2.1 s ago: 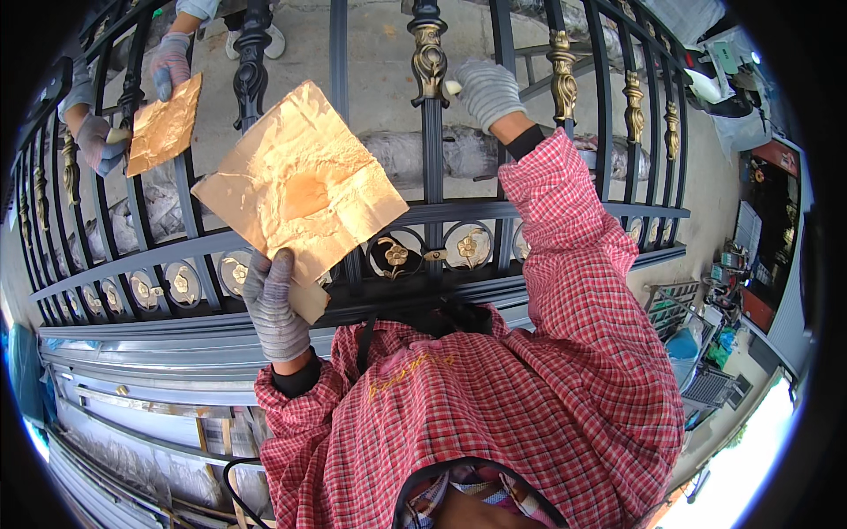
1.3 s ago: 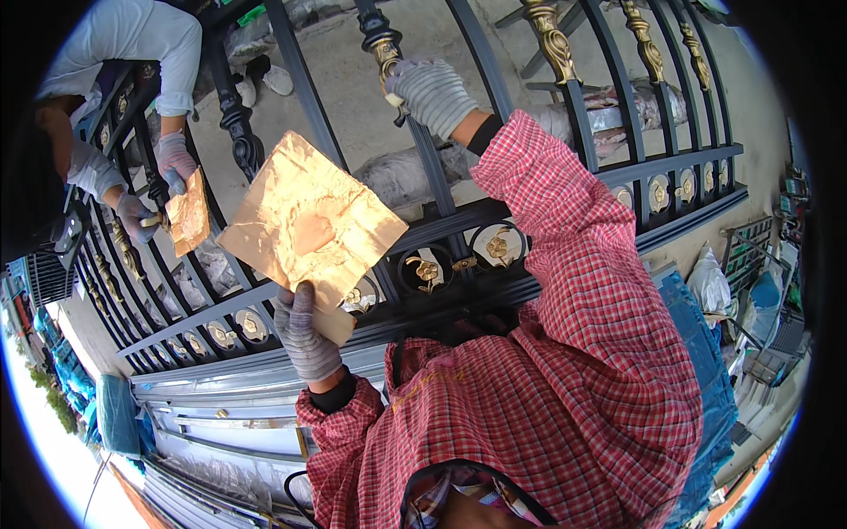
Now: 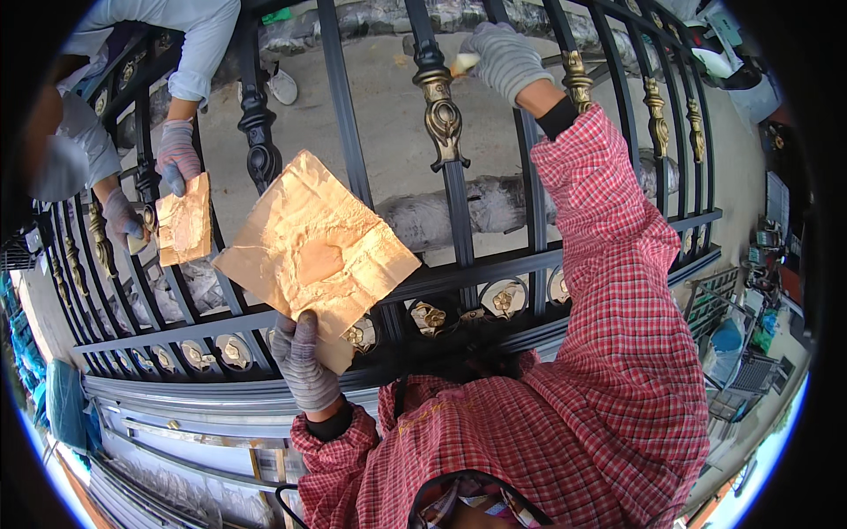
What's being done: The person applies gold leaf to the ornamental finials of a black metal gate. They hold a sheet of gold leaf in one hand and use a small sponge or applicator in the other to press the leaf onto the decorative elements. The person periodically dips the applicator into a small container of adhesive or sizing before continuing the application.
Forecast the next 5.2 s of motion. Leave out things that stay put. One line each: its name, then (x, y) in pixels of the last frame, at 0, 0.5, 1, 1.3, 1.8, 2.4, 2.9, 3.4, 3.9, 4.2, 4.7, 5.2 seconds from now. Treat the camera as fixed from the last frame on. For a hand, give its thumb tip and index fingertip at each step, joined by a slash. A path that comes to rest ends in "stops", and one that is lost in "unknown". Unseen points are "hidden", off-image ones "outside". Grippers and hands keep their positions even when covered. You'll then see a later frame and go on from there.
gold-coated square sheet: (316, 249) (308, 248) (307, 250) (304, 250) (309, 250) (319, 249) (330, 249) (332, 252) (339, 252) (341, 254) (339, 256) (339, 264)
small gold-tipped sponge applicator: (463, 63) (446, 52) (463, 32) (418, 52) (432, 42) (444, 50) (448, 44) (431, 56) (443, 80) (445, 87) (436, 105) (445, 89)
left hand: (307, 318)/(306, 292) (299, 317)/(300, 286) (297, 313)/(303, 289) (294, 315)/(300, 292) (293, 315)/(302, 293) (306, 318)/(304, 289) (314, 317)/(312, 290) (320, 321)/(314, 293) (327, 324)/(322, 297) (326, 328)/(321, 300) (328, 333)/(321, 305) (330, 340)/(323, 311)
right hand: (465, 61)/(463, 47) (446, 51)/(449, 37) (462, 35)/(460, 21) (433, 47)/(424, 39) (443, 43)/(440, 30) (451, 55)/(455, 38) (444, 49)/(456, 39) (437, 63)/(440, 47) (438, 80)/(445, 70) (439, 88)/(449, 79) (438, 107)/(443, 94) (445, 106)/(452, 93)

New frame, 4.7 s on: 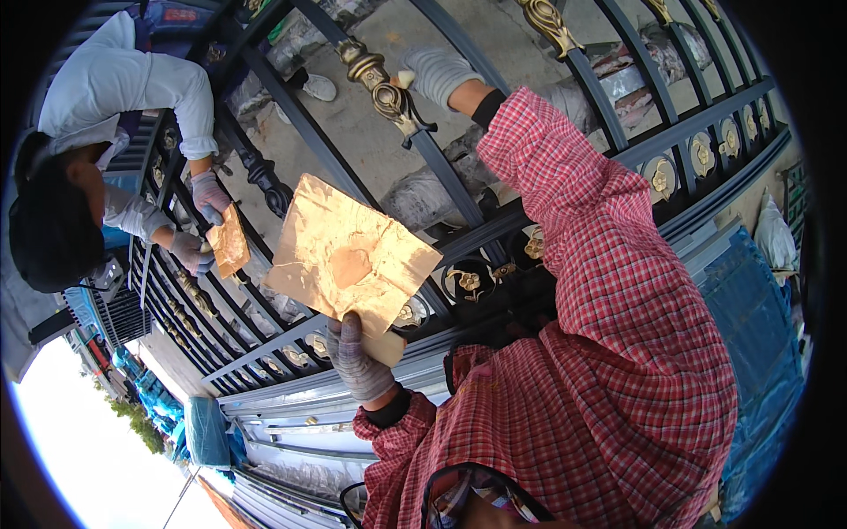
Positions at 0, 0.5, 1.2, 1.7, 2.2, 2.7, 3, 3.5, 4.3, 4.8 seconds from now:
gold-coated square sheet: (348, 257) (349, 264) (351, 281) (353, 287) (340, 288) (331, 297) (331, 295) (346, 284) (368, 220) (370, 231)
small gold-tipped sponge applicator: (404, 79) (397, 63) (432, 114) (413, 121) (422, 52) (439, 52) (442, 47) (438, 35) (397, 189) (423, 89)
left hand: (348, 323)/(348, 300) (350, 330)/(350, 305) (353, 343)/(350, 316) (360, 345)/(361, 321) (348, 344)/(348, 317) (342, 349)/(345, 322) (342, 347)/(345, 320) (353, 331)/(357, 307) (376, 267)/(382, 250) (373, 278)/(376, 262)
right hand: (405, 81)/(406, 66) (405, 79)/(409, 63) (442, 112)/(435, 96) (417, 123)/(413, 109) (432, 49)/(417, 42) (462, 50)/(459, 43) (450, 47)/(450, 34) (439, 40)/(433, 25) (412, 197)/(392, 167) (435, 90)/(409, 79)

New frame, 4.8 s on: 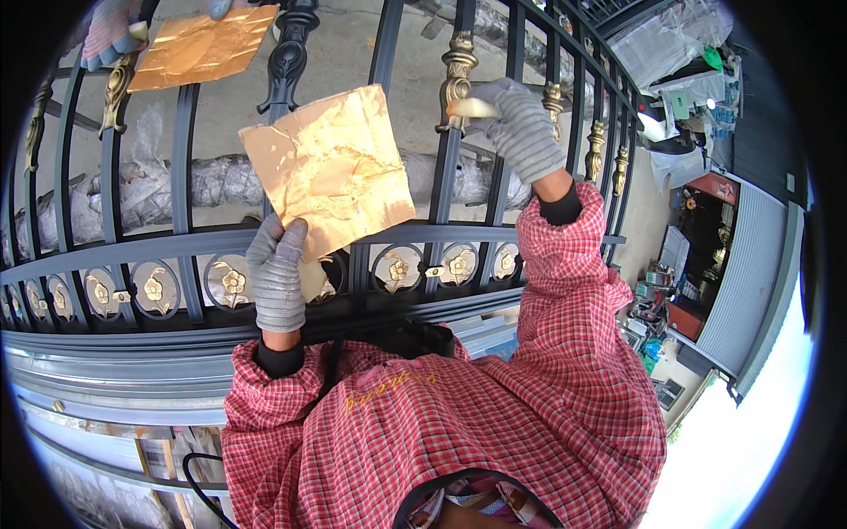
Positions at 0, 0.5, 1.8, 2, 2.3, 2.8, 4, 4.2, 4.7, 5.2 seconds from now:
gold-coated square sheet: (331, 171) (302, 183) (301, 193) (305, 195) (319, 197) (337, 199) (347, 207) (342, 205) (351, 199) (344, 202)
small gold-tipped sponge applicator: (470, 110) (441, 36) (449, 110) (450, 122) (454, 101) (477, 101) (401, 123) (434, 107) (435, 87) (448, 47)
left hand: (300, 221)/(305, 207) (277, 243)/(280, 225) (272, 253)/(276, 236) (277, 253)/(280, 236) (290, 256)/(290, 233) (307, 261)/(305, 238) (320, 269)/(312, 255) (320, 268)/(311, 255) (330, 264)/(316, 243) (336, 275)/(307, 244)
right hand: (475, 118)/(471, 97) (454, 35)/(446, 26) (449, 78)/(456, 76) (462, 109)/(467, 101) (465, 100)/(466, 87) (472, 104)/(477, 93) (411, 121)/(412, 114) (436, 113)/(443, 105) (435, 87)/(439, 85) (453, 48)/(458, 43)

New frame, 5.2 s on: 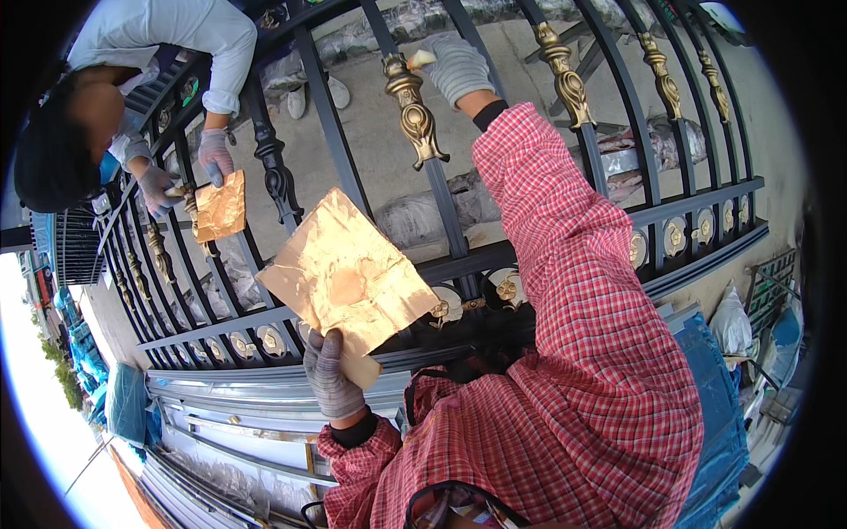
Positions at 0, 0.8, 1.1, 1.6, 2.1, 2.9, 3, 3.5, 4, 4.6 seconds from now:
gold-coated square sheet: (345, 275) (338, 265) (326, 276) (325, 275) (331, 273) (338, 273) (339, 273) (345, 273) (349, 279) (347, 289)
small gold-tipped sponge applicator: (420, 60) (398, 58) (430, 53) (424, 47) (441, 66) (435, 86) (425, 90) (439, 138) (441, 132) (456, 136)
left hand: (330, 339)/(330, 312) (321, 325)/(327, 305) (313, 333)/(318, 313) (315, 333)/(317, 311) (317, 330)/(317, 304) (325, 332)/(327, 309) (326, 333)/(328, 313) (331, 337)/(332, 312) (335, 343)/(336, 318) (335, 352)/(337, 325)
right hand: (422, 58)/(426, 48) (404, 50)/(396, 44) (434, 53)/(435, 39) (422, 52)/(429, 39) (443, 74)/(448, 58) (433, 89)/(441, 76) (428, 94)/(436, 79) (434, 133)/(448, 125) (445, 140)/(450, 122) (461, 144)/(461, 135)

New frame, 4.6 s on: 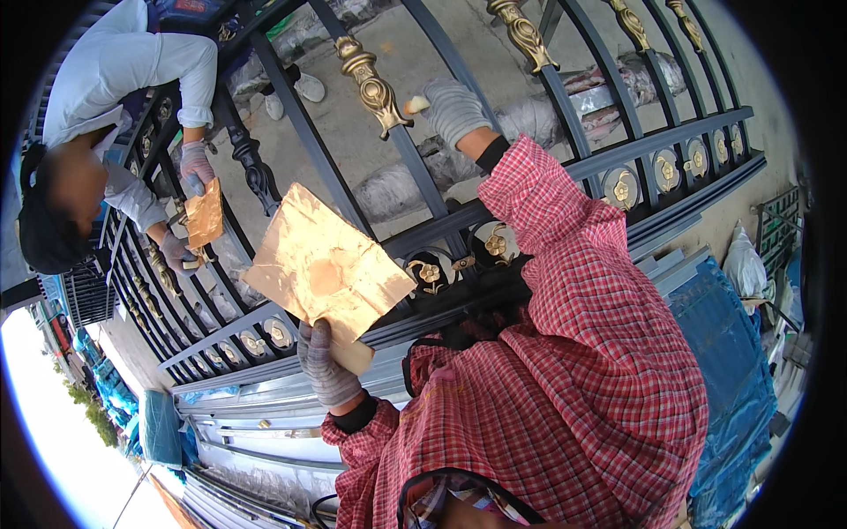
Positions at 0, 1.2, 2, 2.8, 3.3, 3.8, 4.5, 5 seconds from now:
gold-coated square sheet: (324, 267) (344, 268) (321, 273) (318, 315) (272, 312) (273, 295) (253, 316) (214, 378)
small gold-tipped sponge applicator: (416, 104) hidden (388, 148) (327, 321) (339, 174) (384, 100) (406, 99) (234, 267)
left hand: (319, 329)/(322, 305) (333, 323)/(338, 304) (322, 324)/(325, 306) (326, 353)/(324, 333) (281, 361)/(279, 336) (280, 345)/(279, 325) (264, 357)/(263, 335) (231, 412)/(230, 395)
right hand: (421, 111)/(421, 103) (502, 32)/(501, 28) (395, 157)/(381, 119) (343, 324)/(324, 320) (345, 182)/(344, 155) (386, 103)/(385, 88) (418, 102)/(411, 91) (238, 277)/(234, 249)

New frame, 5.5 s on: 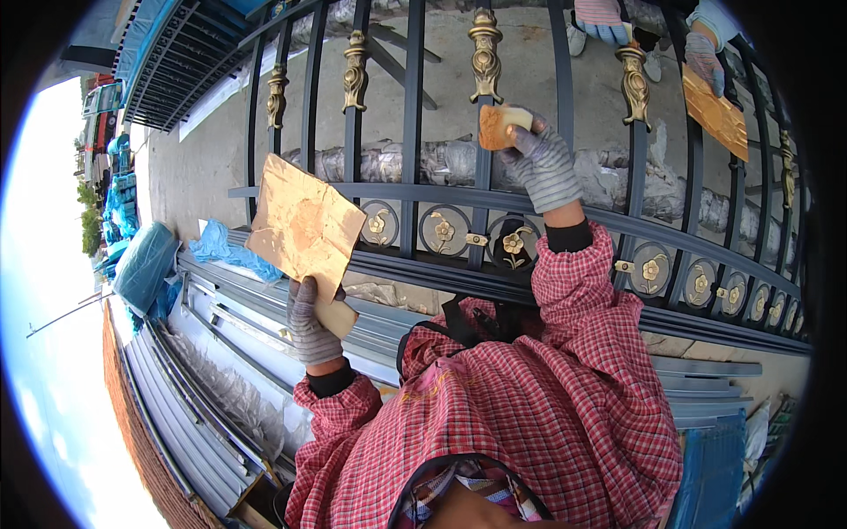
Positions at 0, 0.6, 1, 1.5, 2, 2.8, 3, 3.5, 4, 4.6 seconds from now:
gold-coated square sheet: (304, 225) (264, 161) (244, 157) (242, 140) (237, 149) (236, 152) (241, 148) (233, 159) (225, 170) (226, 168)
small gold-tipped sponge applicator: (503, 126) (379, 76) (392, 89) (387, 66) (382, 46) (401, 42) (357, 64) (377, 72) (368, 101) (372, 62)
left hand: (308, 285)/(310, 263) (256, 199)/(266, 191) (229, 192)/(240, 182) (225, 170)/(236, 165) (225, 176)/(233, 173) (226, 179)/(235, 176) (228, 177)/(237, 172) (221, 190)/(229, 183) (219, 200)/(226, 193) (218, 203)/(225, 194)
right hand: (510, 128)/(508, 112) (379, 79)/(383, 70) (388, 95)/(401, 82) (392, 68)/(401, 60) (386, 48)/(392, 43) (402, 45)/(410, 37) (366, 59)/(372, 49) (374, 73)/(381, 65) (370, 102)/(375, 94) (365, 73)/(373, 61)

